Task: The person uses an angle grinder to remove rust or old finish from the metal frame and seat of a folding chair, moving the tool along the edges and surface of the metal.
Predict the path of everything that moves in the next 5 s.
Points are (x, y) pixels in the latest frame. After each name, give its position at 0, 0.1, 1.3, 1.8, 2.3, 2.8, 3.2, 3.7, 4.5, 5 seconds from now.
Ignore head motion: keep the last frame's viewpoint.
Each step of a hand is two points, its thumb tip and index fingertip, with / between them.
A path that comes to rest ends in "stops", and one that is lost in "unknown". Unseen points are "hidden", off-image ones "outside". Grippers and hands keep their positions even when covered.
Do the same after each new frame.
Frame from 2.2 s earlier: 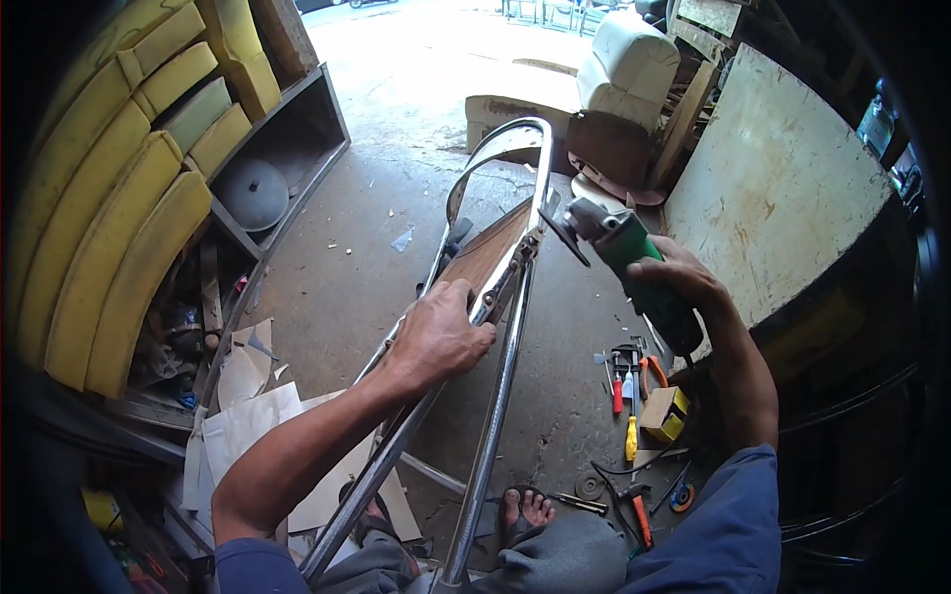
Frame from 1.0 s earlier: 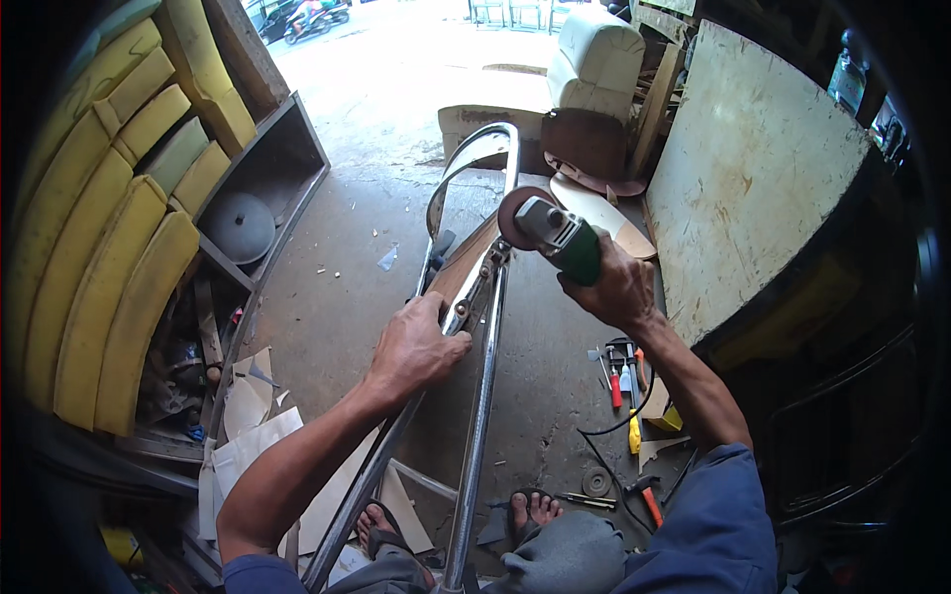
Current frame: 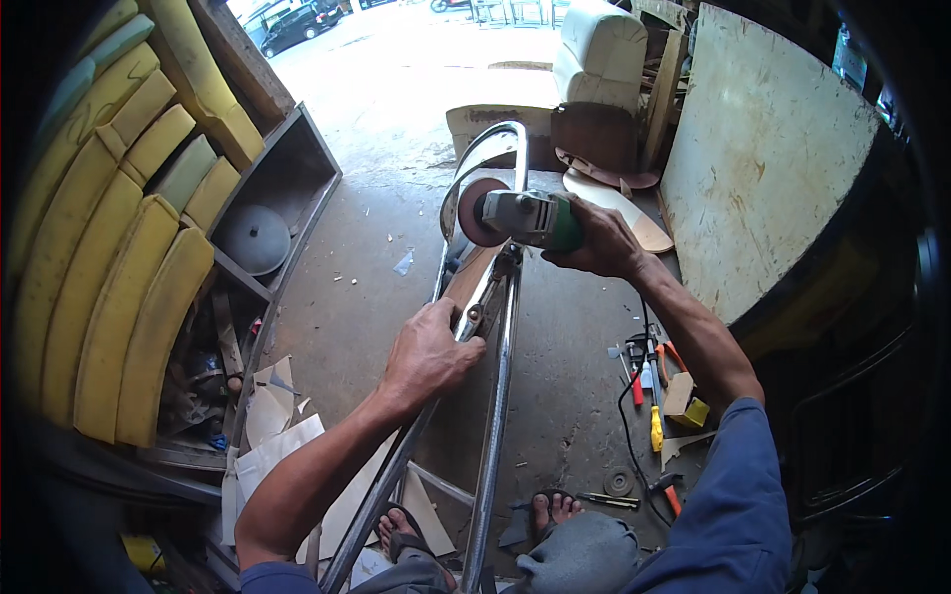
green angle grinder: (547, 223) (545, 225) (604, 287) (594, 234) (579, 205) (659, 294) (627, 455) (640, 448) (656, 460) (658, 476)
metal folding chair: (470, 300) (468, 300) (476, 296) (477, 297) (476, 301) (470, 307) (458, 287) (362, 239) (454, 87) (339, 132)
left hand: (475, 339)/(452, 324) (476, 339)/(453, 323) (439, 297)/(439, 304) (444, 312)/(443, 308) (451, 312)/(450, 303) (450, 248)/(434, 262) (524, 154)/(500, 163) (409, 49)/(398, 58) outside (179, 111)/(171, 131)
right hand: (551, 257)/(551, 198) (551, 259)/(553, 199) (593, 324)/(613, 286) (600, 276)/(612, 221) (580, 242)/(599, 207) (638, 321)/(652, 286) (611, 463)/(627, 445) (634, 457)/(644, 443) (641, 468)/(653, 451) (653, 483)/(659, 461)

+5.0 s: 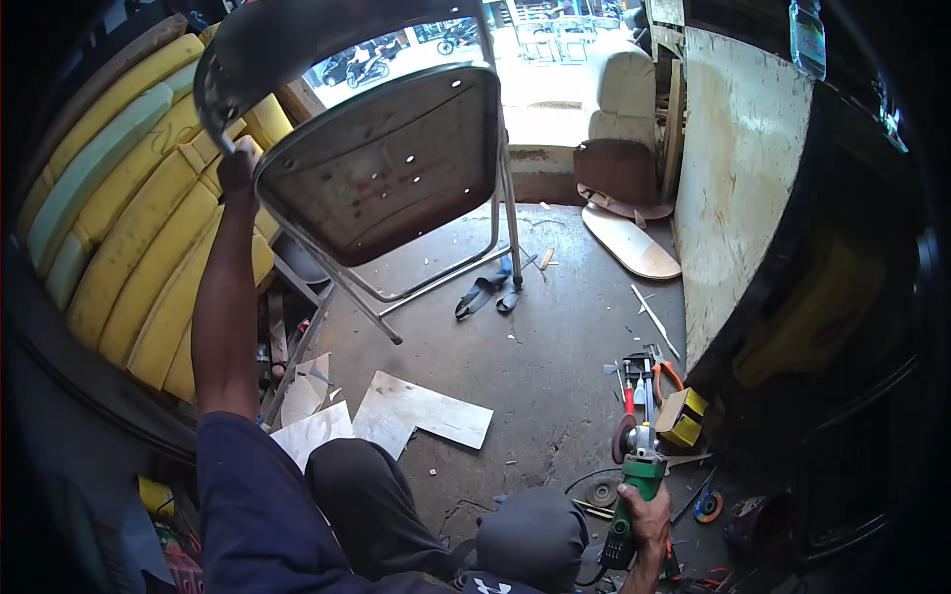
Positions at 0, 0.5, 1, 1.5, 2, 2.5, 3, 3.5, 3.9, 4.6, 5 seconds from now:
green angle grinder: (637, 486) (667, 463) (656, 466) (648, 464) (667, 484) (669, 489) (661, 472) (634, 467) (635, 474) (626, 293) (578, 298)
metal folding chair: (389, 171) (370, 215) (371, 216) (361, 221) (378, 210) (396, 174) (402, 160) (388, 163) (422, 182) (474, 237) (462, 242)
left hand: (264, 145)/(258, 159) (228, 204)/(233, 215) (233, 203)/(238, 211) (221, 205)/(224, 217) (256, 182)/(253, 195) (269, 151)/(274, 160) (373, 164)/(358, 145) (363, 186)/(364, 180) (451, 208)/(448, 209) (405, 281)/(428, 271) (354, 266)/(363, 254)
right hand: (629, 489)/(644, 472) (651, 469)/(665, 451) (640, 475)/(654, 458) (633, 472)/(646, 459) (654, 486)/(664, 475) (655, 490)/(667, 477) (645, 468)/(659, 456) (614, 478)/(631, 466) (613, 483)/(633, 476) (608, 306)/(636, 291) (573, 332)/(602, 290)

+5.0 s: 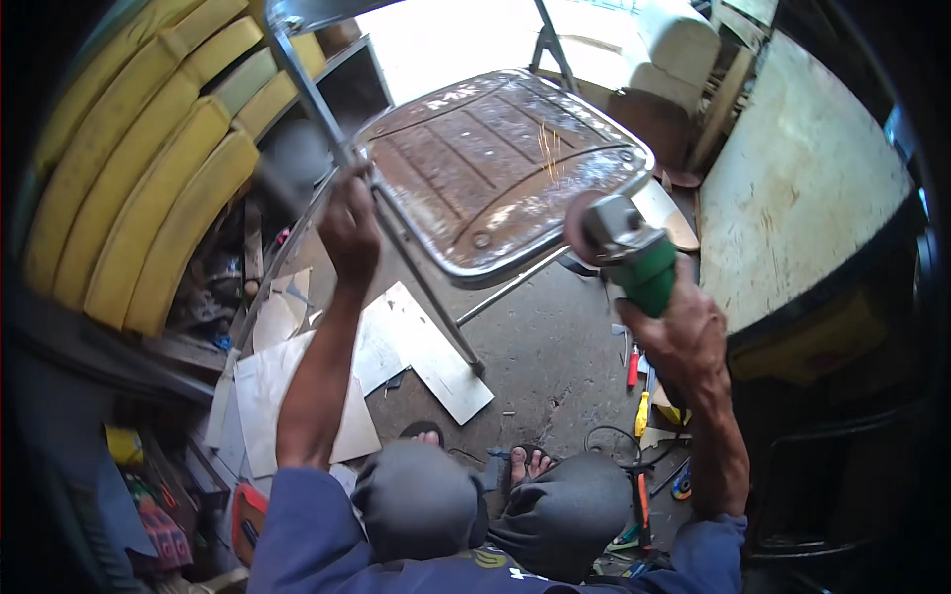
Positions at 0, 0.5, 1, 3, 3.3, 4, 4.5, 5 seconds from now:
green angle grinder: (639, 267) (613, 330) (648, 431) (527, 302) (505, 320) (487, 325) (465, 298) (478, 319)
metal folding chair: (498, 166) (477, 164) (499, 165) (567, 186) (563, 185) (549, 199) (541, 200) (559, 191)
left hand: (350, 179)/(362, 164) (302, 92)/(347, 109) (368, 118)/(378, 135) (446, 107)/(431, 150) (423, 100)/(413, 126) (457, 123)/(442, 153) (469, 124)/(448, 160) (464, 177)/(465, 102)
right hand: (629, 305)/(664, 264) (584, 358)/(634, 325) (625, 447)/(646, 417) (533, 308)/(511, 304) (503, 325)/(494, 322) (486, 333)/(492, 316) (474, 316)/(483, 291) (477, 341)/(496, 313)

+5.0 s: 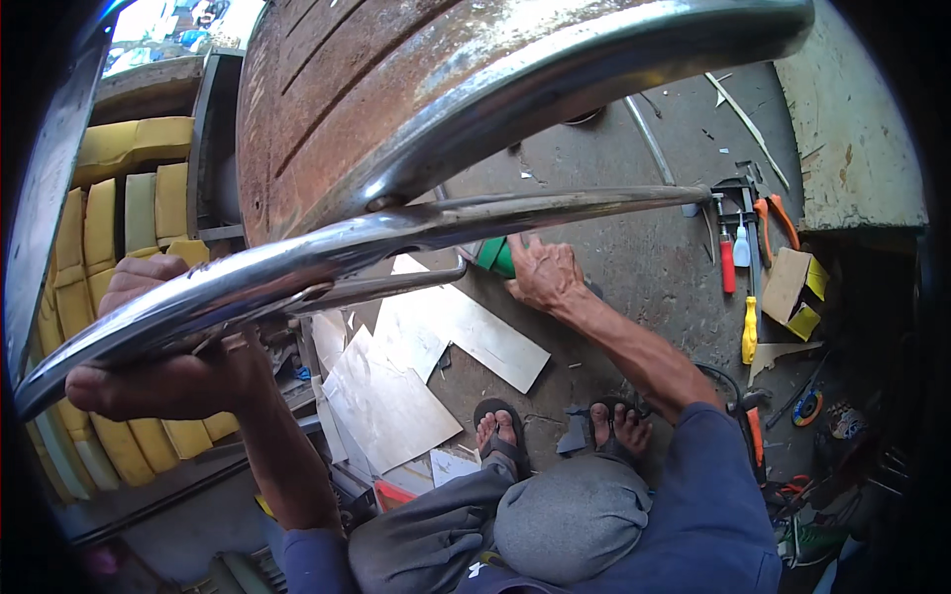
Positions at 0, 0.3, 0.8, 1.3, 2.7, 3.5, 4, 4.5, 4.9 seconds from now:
green angle grinder: (501, 257) (509, 279) (504, 278) (509, 307) (456, 333) (506, 320) (501, 319) (525, 346) (477, 366)
metal folding chair: (409, 104) (391, 99) (387, 76) (388, 77) (377, 58) (402, 28) (396, 37) (318, 72) (315, 66)
left hand: (191, 321)/(75, 351) (232, 254)/(77, 342) (199, 239)/(84, 340) (204, 235)/(81, 332) (96, 265)/(174, 221) unknown
right hand: (511, 285)/(521, 238) (504, 309)/(530, 271) (492, 311)/(527, 275) (489, 327)/(529, 299) (434, 385)/(488, 320) (485, 336)/(529, 305) (475, 346)/(522, 310) (506, 374)/(550, 327) (468, 423)/(515, 346)

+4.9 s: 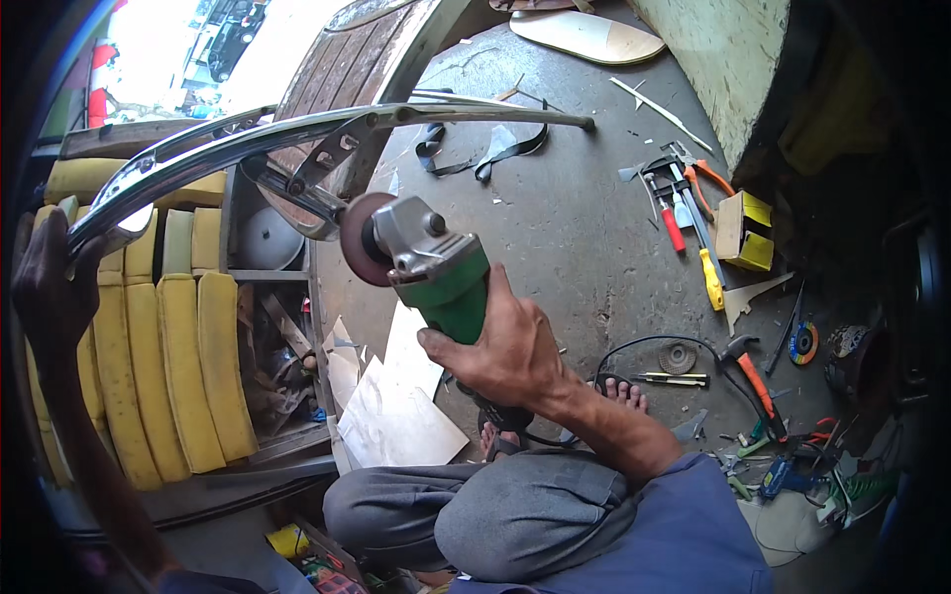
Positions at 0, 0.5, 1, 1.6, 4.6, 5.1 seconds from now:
green angle grinder: (450, 294) (458, 290) (484, 292) (456, 265) (517, 316) (493, 281)
metal folding chair: (339, 111) (334, 117) (293, 155) (279, 174) hidden hidden
left hand: (80, 236)/(57, 206) (86, 235)/(61, 203) (92, 196)/(72, 178) (100, 182)/(75, 173) unknown
right hand: (444, 335)/(481, 286) (449, 328)/(487, 279) (467, 309)/(504, 282) (436, 287)/(479, 261) (502, 328)/(541, 315) (473, 303)/(517, 276)

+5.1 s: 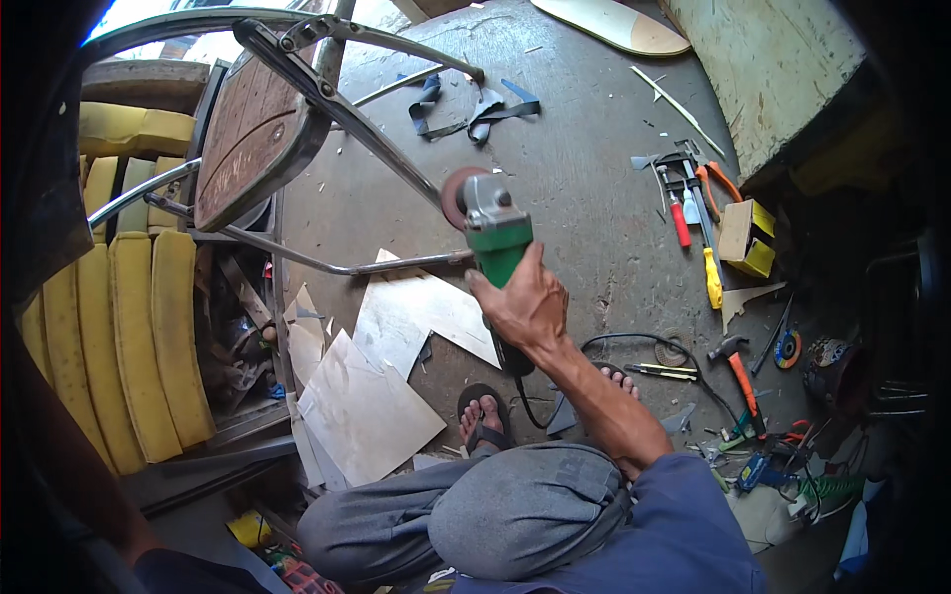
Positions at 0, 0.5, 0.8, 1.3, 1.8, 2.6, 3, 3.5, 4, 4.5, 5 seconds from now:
green angle grinder: (501, 255) (505, 325) (484, 285) (470, 241) (469, 231) (461, 239) (458, 227) (454, 231) (437, 232) (402, 234) (361, 242)
metal folding chair: hidden (245, 149) (295, 157) (397, 22) (403, 13) (407, 3) (406, 3) (405, 3) (403, 2) (388, 13) (411, 1)
right hand: (478, 278)/(525, 253) (495, 340)/(527, 310) (458, 299)/(481, 263) (437, 252)/(476, 242) (434, 241)/(474, 233) (425, 249)/(466, 240) (424, 241)/(462, 228) (420, 244)/(458, 233) (400, 243)/(444, 229) (368, 251)/(401, 235) (333, 259)/(360, 248)

